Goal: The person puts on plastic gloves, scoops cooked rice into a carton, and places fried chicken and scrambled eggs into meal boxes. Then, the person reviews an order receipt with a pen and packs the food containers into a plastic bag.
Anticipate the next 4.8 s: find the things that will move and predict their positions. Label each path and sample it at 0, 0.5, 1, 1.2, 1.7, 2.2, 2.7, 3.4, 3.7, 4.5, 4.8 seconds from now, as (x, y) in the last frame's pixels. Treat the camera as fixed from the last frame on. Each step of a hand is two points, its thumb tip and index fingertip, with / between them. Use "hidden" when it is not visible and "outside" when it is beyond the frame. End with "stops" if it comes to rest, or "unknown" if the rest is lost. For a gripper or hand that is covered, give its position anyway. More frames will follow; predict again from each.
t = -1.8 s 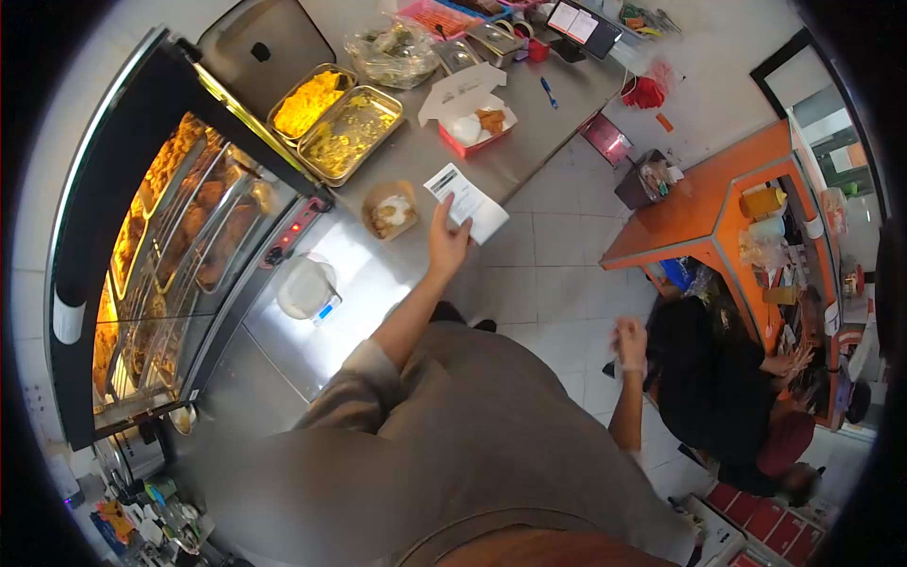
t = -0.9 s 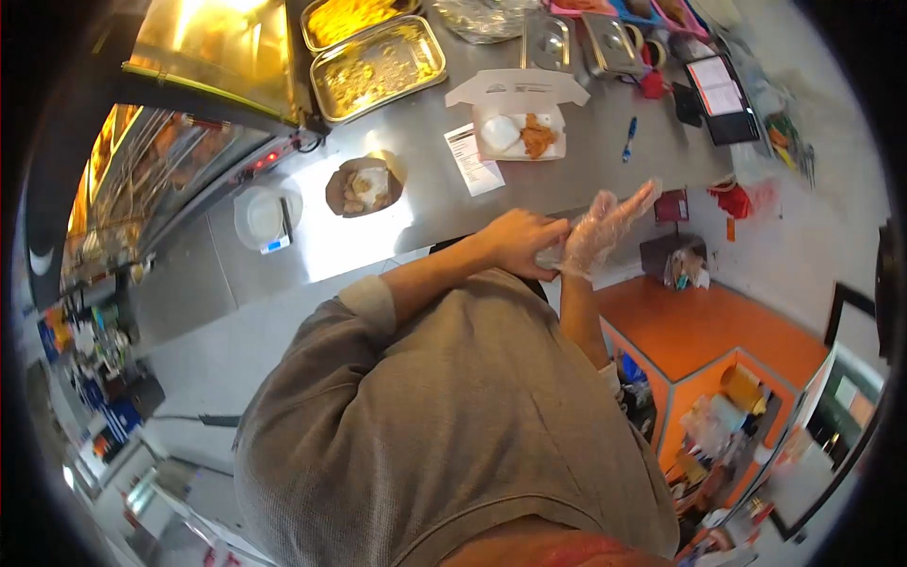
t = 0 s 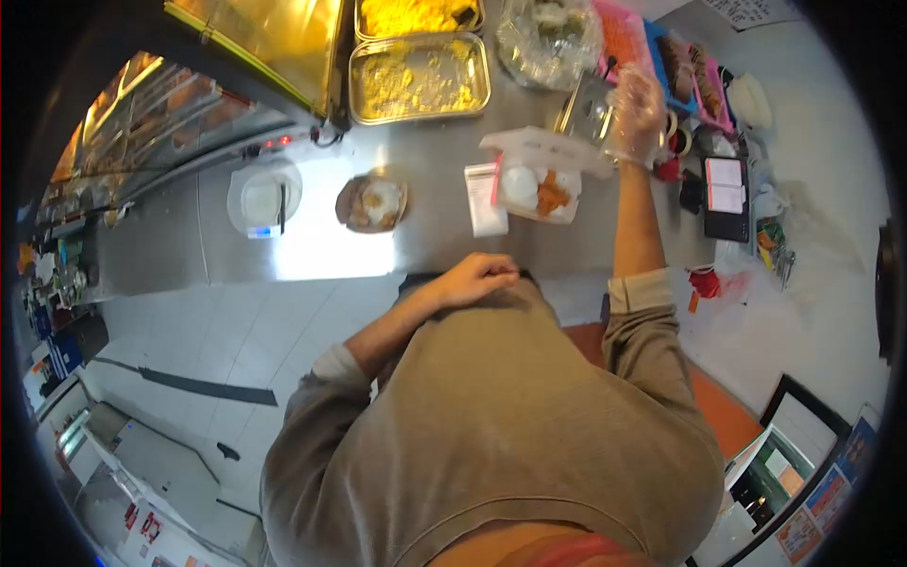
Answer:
black serving tongs: (465, 16) (465, 16) (465, 16) (465, 16) (465, 16) (465, 16) (465, 16) outside (440, 8) (523, 34) (567, 169)
small portion of green vegetables: hidden hidden hidden (540, 168) (522, 196) stops
scoop of scrambled egg: hidden hidden hidden hidden hidden hidden hidden hidden hidden (515, 22) (565, 159)
left hand: (514, 278)/(514, 280) (488, 232)/(490, 231) (457, 253)/(454, 248) (455, 262)/(452, 258) (469, 250)/(465, 239) (480, 224)/(470, 195) (484, 225)/(465, 203) (474, 183)/(450, 163) (465, 197)/(441, 178) (443, 254)/(428, 233) (437, 269)/(425, 244)
right hand: (621, 77)/(626, 72) (564, 35)/(568, 29) (593, 53)/(589, 36) (543, 172)/(539, 159) (514, 96)/(519, 96) (471, 31)/(476, 26) (487, 13)/(492, 10) outside (446, 6)/(450, 3) (518, 34)/(508, 44) (555, 162)/(560, 168)

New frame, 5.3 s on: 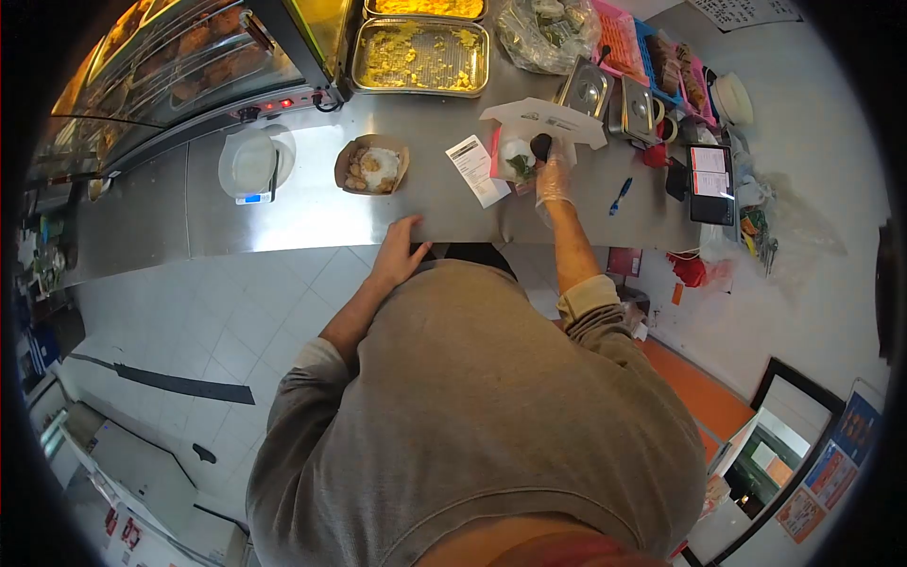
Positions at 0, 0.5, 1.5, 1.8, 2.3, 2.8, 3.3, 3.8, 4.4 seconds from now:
white paper order receipt: (476, 170) (476, 170) (476, 170) (476, 170) (476, 170) (476, 167) (477, 163) (554, 204) (658, 472)
black serving tongs: (541, 149) (572, 127) (441, 56) (441, 56) (441, 56) (441, 56) (441, 56) (441, 56) hidden
left hand: (427, 244)/(418, 218) (424, 242)/(414, 222) (461, 162)/(466, 130) (362, 193)/(387, 167) (264, 142)/(259, 145) (265, 150)/(255, 150) (311, 132)/(308, 130) (575, 184)/(586, 181) (676, 485)/(674, 480)
right hand: (541, 158)/(554, 139) (561, 133)/(582, 114) (455, 79)/(465, 67) (384, 136)/(396, 109) (467, 207)/(470, 201) (473, 230)/(478, 200) (473, 217)/(485, 195) (565, 286)/(593, 273) (640, 474)/(654, 478)

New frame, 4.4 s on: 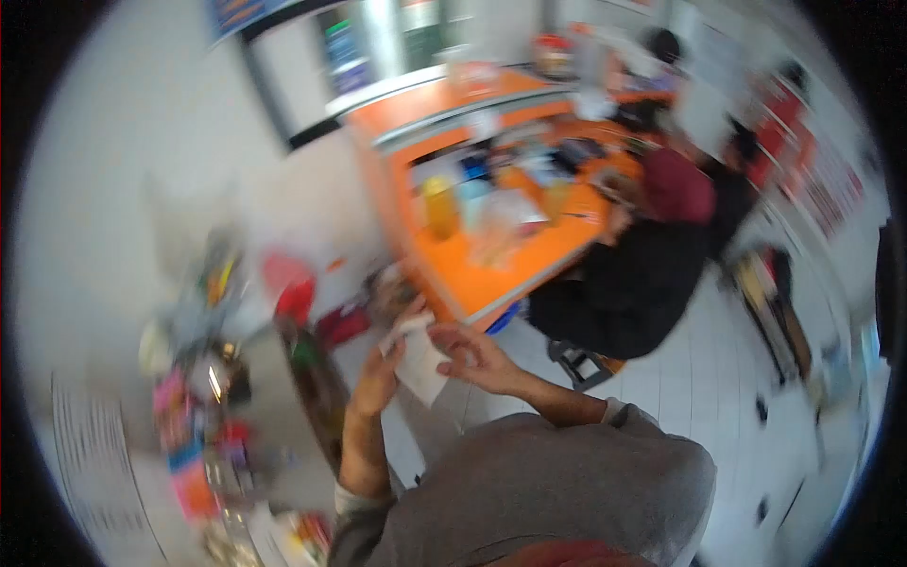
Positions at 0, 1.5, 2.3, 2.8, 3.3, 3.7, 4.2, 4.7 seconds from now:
white paper order receipt: (419, 357) (744, 246) (708, 204) (704, 199) (698, 115) stops
left hand: (402, 342)/(414, 311) (555, 276)/(551, 265) (553, 262)/(541, 255) (551, 262)/(538, 255) (550, 262)/(539, 255) (549, 261)/(537, 256) (544, 260)/(534, 258) (543, 268)/(535, 266)
right hand: (443, 373)/(437, 336) (740, 246)/(739, 242) (714, 218)/(711, 213) (711, 207)/(708, 202) (704, 184)/(701, 180) (727, 223)/(722, 222) (687, 192)/(680, 198) (624, 241)/(611, 229)

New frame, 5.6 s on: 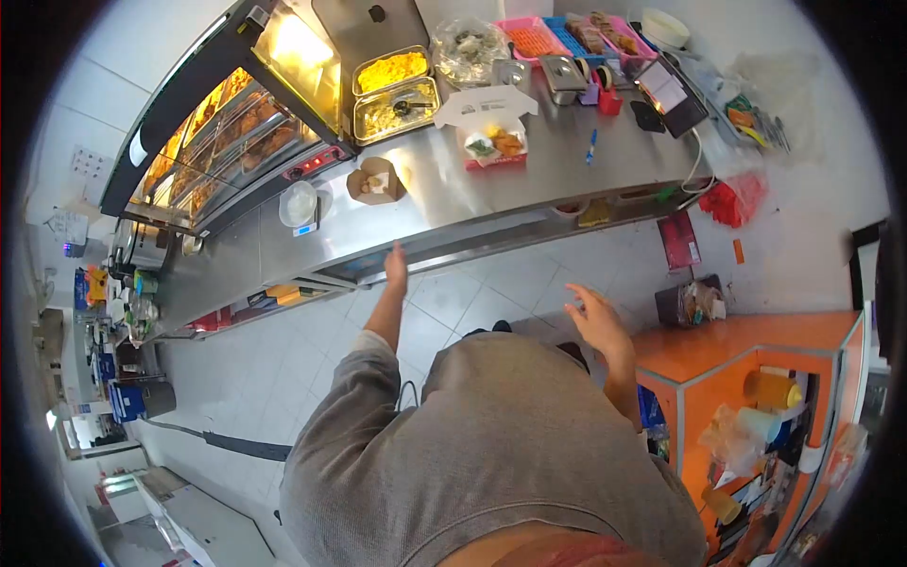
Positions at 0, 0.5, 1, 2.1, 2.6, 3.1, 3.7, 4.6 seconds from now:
blue ballpoint pen: (591, 146) (591, 146) (598, 135) (558, 355) outside outside (402, 546) outside
brown paper carton of rice: (376, 181) (374, 175) (563, 146) (578, 134) (578, 134) (578, 134) hidden hidden
left hand: (399, 241)/(408, 252) (371, 186)/(365, 185) (532, 146)/(536, 153) (529, 250)/(523, 256) (512, 412)/(511, 407) (433, 530)/(436, 520) outside outside
right hand: (570, 311)/(572, 292) (583, 204)/(583, 193) (593, 138)/(598, 138) (567, 341)/(558, 343) outside outside (417, 551)/(417, 543) outside

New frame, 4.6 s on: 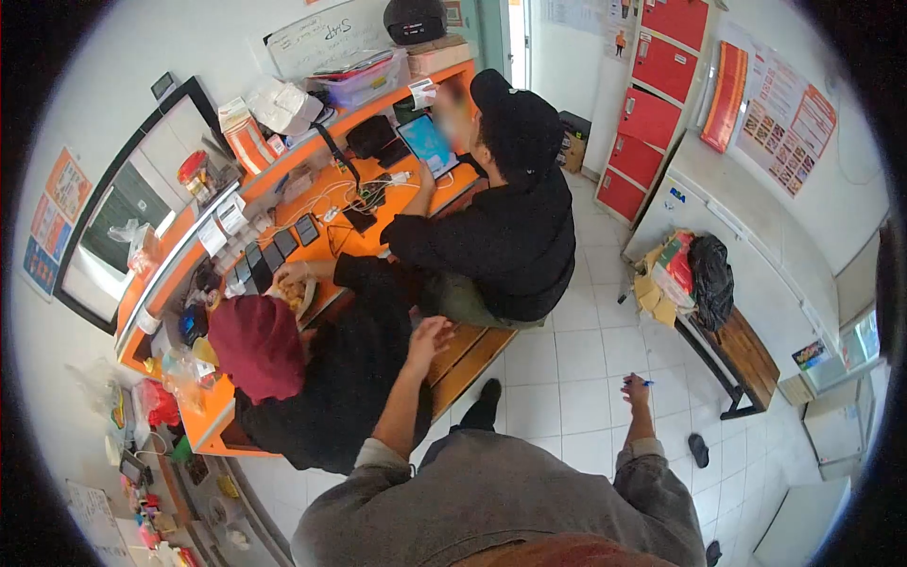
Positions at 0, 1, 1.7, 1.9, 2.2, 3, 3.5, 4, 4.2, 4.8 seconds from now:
white paper order receipt: (422, 92) (422, 92) (406, 114) (400, 117) (393, 127) (382, 170) (372, 196) (368, 197) (367, 197) (393, 356)
blue ballpoint pen: (639, 383) hidden hidden hidden (594, 369) (601, 406) (610, 465) (600, 446) (596, 437) (491, 350)
left hand: (437, 320)/(444, 320) (415, 129)/(413, 126) (406, 128)/(407, 129) (402, 135)/(403, 137) (394, 146)/(395, 149) (382, 184)/(378, 185) (376, 209)/(373, 210) (374, 211)/(370, 210) (376, 212)/(372, 211) (418, 361)/(408, 339)
right hand: (629, 376)/(623, 381) (583, 387)/(578, 391) (587, 362)/(582, 367) (586, 366)/(581, 371) (583, 361)/(579, 365) (594, 397)/(590, 403) (598, 454)/(594, 457) (590, 438)/(586, 440) (589, 427)/(584, 430) (462, 337)/(450, 349)

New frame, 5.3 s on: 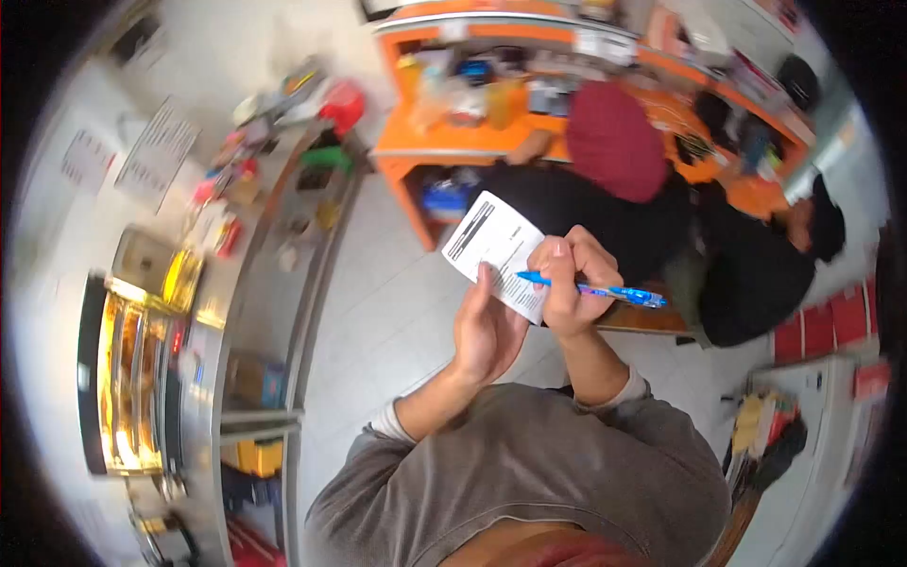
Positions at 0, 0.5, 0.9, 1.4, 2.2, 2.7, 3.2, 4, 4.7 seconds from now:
white paper order receipt: (500, 255) (364, 278) (270, 241) (217, 229) (193, 204) (203, 180) (241, 159) (285, 168) (287, 164)
blue ballpoint pen: (591, 288) (438, 291) (308, 180) (236, 199) (208, 186) (224, 147) (251, 134) (277, 157) (283, 154)
left hand: (502, 265)/(537, 241) (329, 300)/(354, 262) (207, 231)/(225, 206) (164, 221)/(177, 201) (145, 197)/(159, 181) (163, 166)/(175, 154) (201, 145)/(207, 145) (189, 213)/(185, 216) (227, 239)/(226, 240)
right hand: (569, 246)/(577, 277) (355, 269)/(378, 280) (228, 180)/(243, 189) (174, 205)/(182, 202) (159, 183)/(165, 182) (179, 148)/(185, 147) (223, 135)/(227, 137) (259, 152)/(254, 149) (223, 210)/(217, 214)

